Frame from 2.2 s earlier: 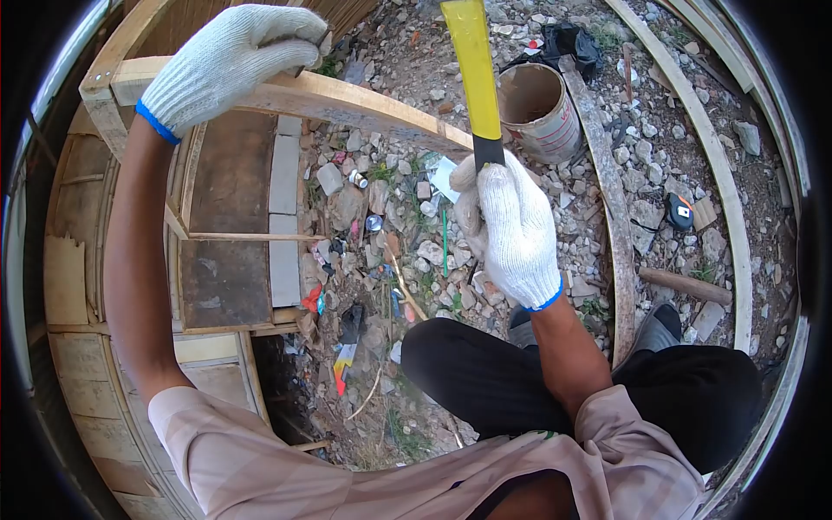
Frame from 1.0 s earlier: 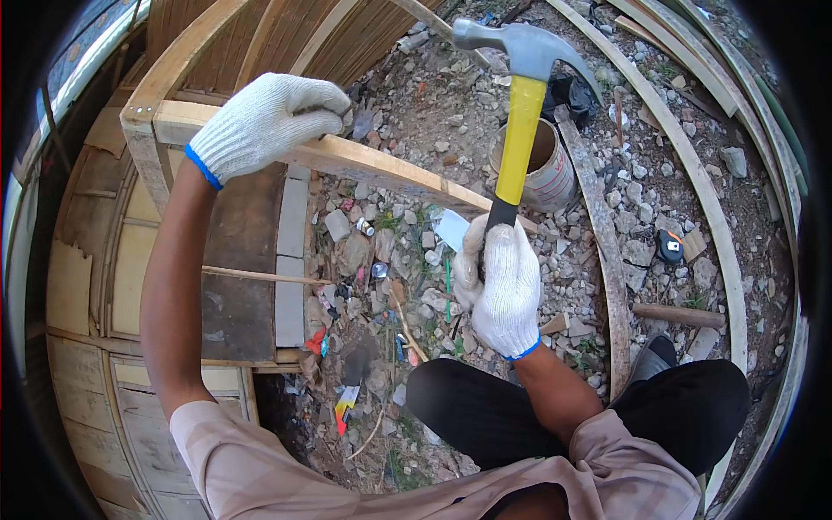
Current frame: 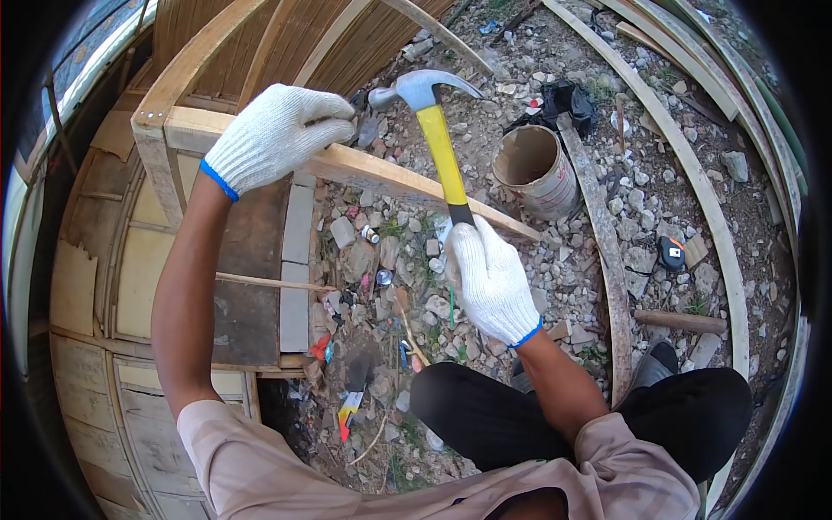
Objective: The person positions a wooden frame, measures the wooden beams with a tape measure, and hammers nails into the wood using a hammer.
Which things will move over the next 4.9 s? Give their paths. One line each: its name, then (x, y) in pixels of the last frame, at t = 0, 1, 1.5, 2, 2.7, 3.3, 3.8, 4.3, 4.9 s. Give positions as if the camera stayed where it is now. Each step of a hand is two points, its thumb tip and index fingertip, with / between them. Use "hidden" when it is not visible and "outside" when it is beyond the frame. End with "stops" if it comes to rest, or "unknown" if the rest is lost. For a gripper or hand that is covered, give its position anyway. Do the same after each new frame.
claw hammer with yellow handle: (438, 143) (446, 141) (461, 135) (495, 122) (460, 126) (713, 152) (429, 138) (461, 145) (678, 141)
long dark nail: (351, 126) (351, 127) (346, 129) (335, 134) stops
left hand: (344, 129)/(342, 115) (347, 130)/(345, 118) (348, 133)/(343, 121) (268, 164)/(268, 127) (279, 163)/(248, 130) (225, 106)/(235, 113) (223, 109)/(233, 117) stops
right hand: (466, 241)/(466, 235) (461, 268)/(462, 228) (461, 251)/(467, 227) (488, 245)/(478, 236) (460, 265)/(462, 228) (629, 199)/(581, 209) (458, 243)/(459, 225) (469, 239)/(467, 222) (577, 187)/(539, 195)

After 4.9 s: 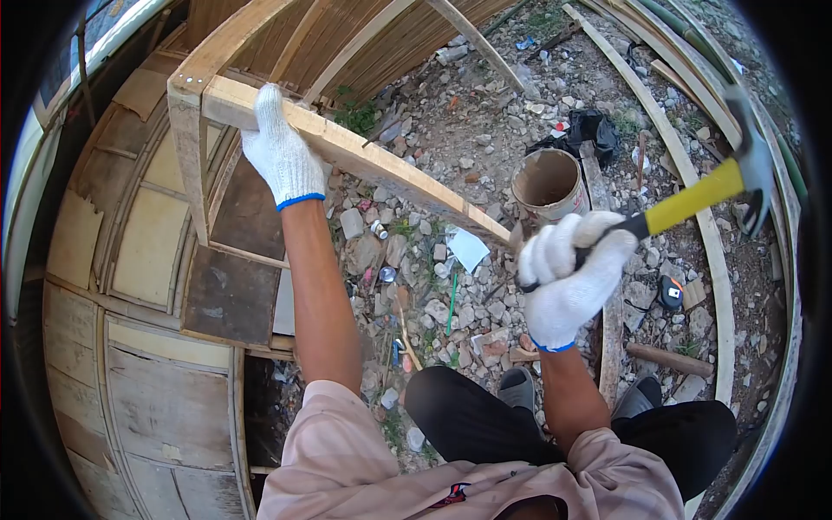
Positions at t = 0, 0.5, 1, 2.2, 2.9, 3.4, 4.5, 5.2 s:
claw hammer with yellow handle: (695, 198) (471, 152) (519, 136) (456, 155) (526, 139) (438, 183) (549, 134) (483, 165)
right hand: (599, 224)/(563, 226) (480, 247)/(478, 242) (507, 227)/(495, 237) (486, 234)/(472, 254) (505, 225)/(488, 244) (498, 236)/(488, 253) (522, 218)/(497, 246) (492, 238)/(481, 251)

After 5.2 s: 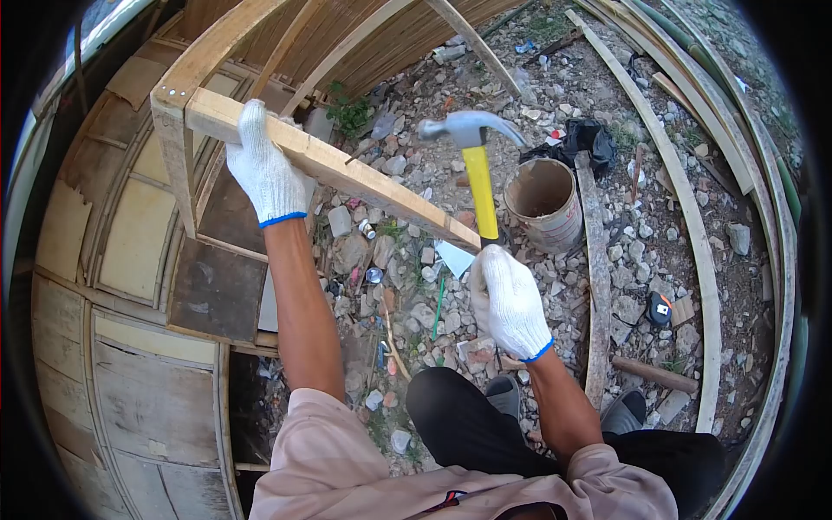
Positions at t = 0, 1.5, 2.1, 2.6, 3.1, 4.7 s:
claw hammer with yellow handle: (478, 179) (457, 188) (732, 228) (516, 170) (447, 197) (442, 194)
right hand: (483, 257)/(472, 268) (495, 261)/(480, 269) (708, 244)/(658, 264) (481, 253)/(459, 268) (449, 270)/(448, 280) (451, 278)/(449, 273)

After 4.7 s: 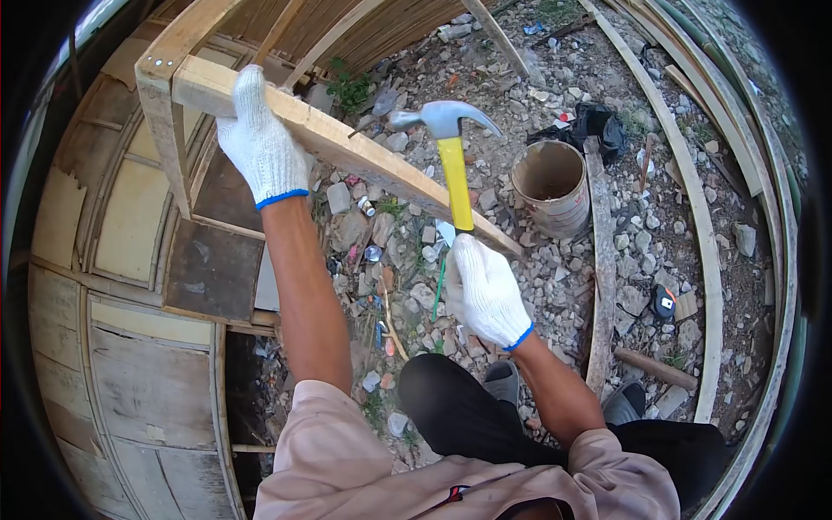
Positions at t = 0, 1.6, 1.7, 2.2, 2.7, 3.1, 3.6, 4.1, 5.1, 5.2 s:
claw hammer with yellow handle: (454, 172) (450, 173) (467, 167) (736, 196) (514, 134) (525, 95) outside (403, 34) (610, 94) (619, 99)
left hand: (250, 69)/(247, 78) (250, 73)/(245, 79) (246, 81)/(245, 86) (251, 78)/(243, 82) (242, 79)/(245, 80) (257, 178)/(301, 130) (368, 178)/(349, 158) (369, 181)/(382, 163) (231, 300)/(239, 268) (200, 374)/(204, 316)
right hand: (462, 262)/(458, 256) (462, 248)/(459, 253) (467, 262)/(467, 248) (683, 227)/(616, 246) (516, 210)/(491, 248) (532, 170)/(507, 223) (413, 52)/(422, 107) (435, 103)/(450, 140) (604, 171)/(589, 202) (618, 177)/(603, 209)

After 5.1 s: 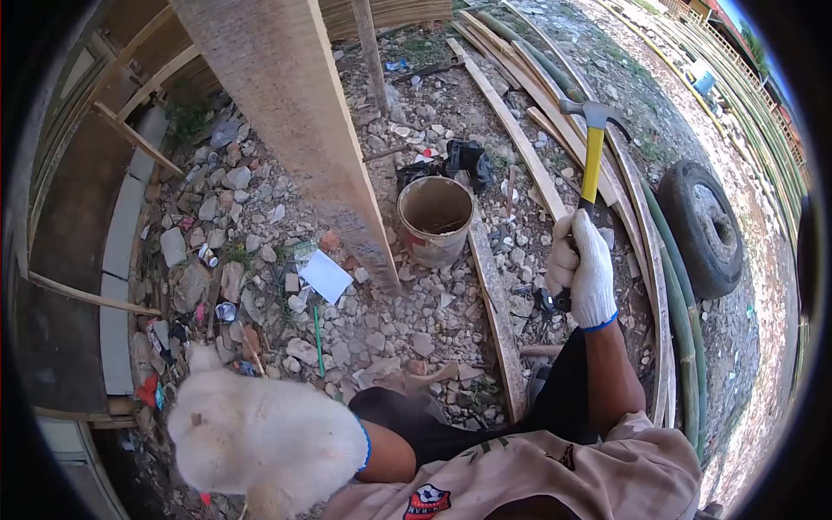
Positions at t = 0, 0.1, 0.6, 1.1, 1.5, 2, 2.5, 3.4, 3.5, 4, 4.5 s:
claw hammer with yellow handle: (593, 159) (594, 161) (584, 185) (542, 63) (532, 50) (468, 151) (511, 59) (508, 42) (515, 64) (583, 98) (628, 232)
left hand: (232, 473)/(197, 400) outside unknown
right hand: (582, 212)/(563, 235) (588, 216)/(571, 239) (593, 252)/(582, 273) (579, 135)/(556, 162) (567, 116)/(553, 136) (552, 145)/(542, 128) (545, 135)/(542, 126) (548, 141)/(527, 128) (541, 171)/(524, 156) (557, 153)/(530, 167) (595, 268)/(577, 275)

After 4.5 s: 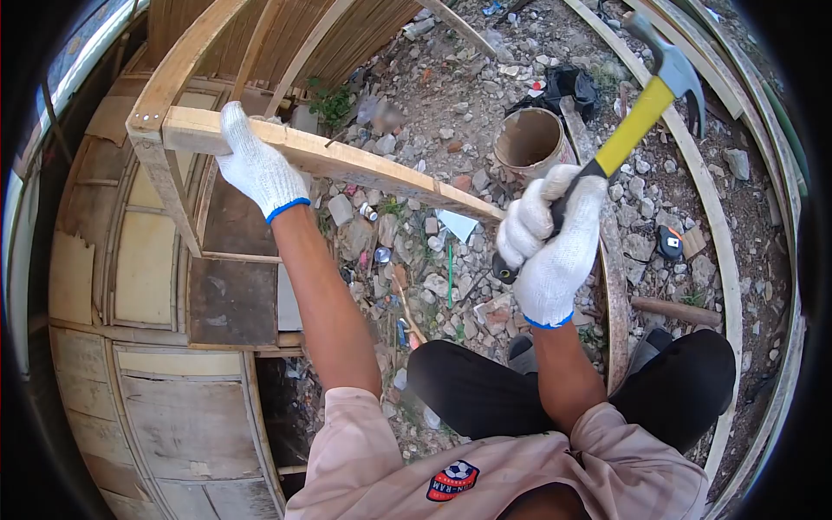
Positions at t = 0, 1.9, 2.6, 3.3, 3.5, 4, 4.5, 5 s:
claw hammer with yellow handle: (634, 123) (410, 189) (403, 199) (583, 79) (537, 136) (401, 191) (532, 127) (453, 163)
left hand: (231, 105)/(233, 115) (233, 114)/(238, 126) (237, 118)/(234, 132) (243, 132)/(239, 138) (245, 135)/(242, 140) (249, 133)/(245, 140) (279, 219)/(292, 181) (331, 200)/(319, 184)
right hand: (584, 182)/(543, 192) (428, 234)/(434, 237) (411, 254)/(415, 249) (587, 148)/(525, 178) (508, 193)/(470, 225) (415, 249)/(412, 274) (540, 169)/(517, 209) (470, 201)/(468, 246)

